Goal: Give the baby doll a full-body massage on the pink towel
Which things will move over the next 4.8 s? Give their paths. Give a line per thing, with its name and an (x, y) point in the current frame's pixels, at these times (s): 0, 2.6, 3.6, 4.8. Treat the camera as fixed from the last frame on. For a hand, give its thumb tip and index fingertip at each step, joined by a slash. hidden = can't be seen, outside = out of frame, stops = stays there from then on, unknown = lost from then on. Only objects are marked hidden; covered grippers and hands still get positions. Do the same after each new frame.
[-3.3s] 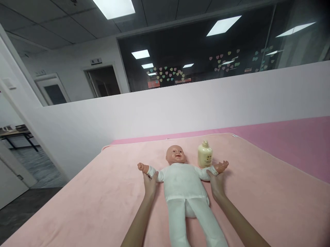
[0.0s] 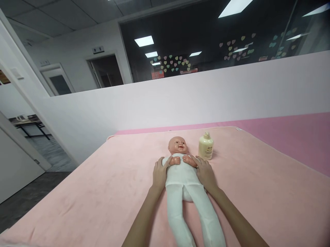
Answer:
left hand: (167, 168)/(169, 158) (161, 168)/(162, 154) (157, 162)/(150, 155) unknown
right hand: (200, 167)/(192, 156) (204, 165)/(206, 154) (210, 162)/(216, 157) (213, 160)/(225, 155)

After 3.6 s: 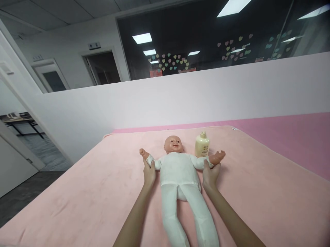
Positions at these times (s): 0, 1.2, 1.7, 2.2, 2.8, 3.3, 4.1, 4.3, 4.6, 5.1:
right hand: (205, 161)/(212, 156) (208, 159)/(220, 154) (195, 168)/(188, 156) (197, 164)/(195, 152) (195, 167)/(188, 155) (194, 168)/(185, 158) (202, 161)/(207, 152) (199, 165)/(196, 152) (196, 168)/(187, 157) (197, 165)/(194, 154)

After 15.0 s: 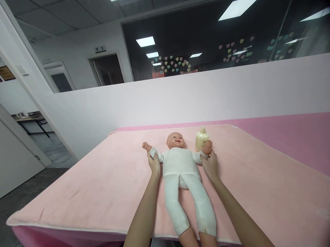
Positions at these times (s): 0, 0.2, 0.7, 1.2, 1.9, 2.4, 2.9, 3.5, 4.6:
left hand: (157, 154)/(153, 150) (151, 154)/(148, 153) (149, 153)/(145, 153) (150, 153)/(145, 151) (152, 153)/(149, 153) (148, 152)/(148, 152) (148, 151)/(148, 152) (148, 151)/(148, 152) (154, 154)/(151, 153)
right hand: (202, 155)/(207, 147) (210, 155)/(221, 149) (214, 156)/(225, 152) (210, 157)/(226, 152) (211, 154)/(227, 152) (212, 154)/(227, 153) (211, 155)/(226, 153) (212, 155)/(226, 152) (216, 155)/(229, 155)

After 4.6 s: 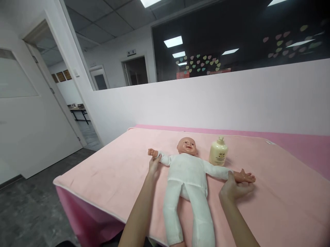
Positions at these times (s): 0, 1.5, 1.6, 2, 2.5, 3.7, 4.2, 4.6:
right hand: (231, 172)/(248, 176) (225, 169)/(237, 169) stops

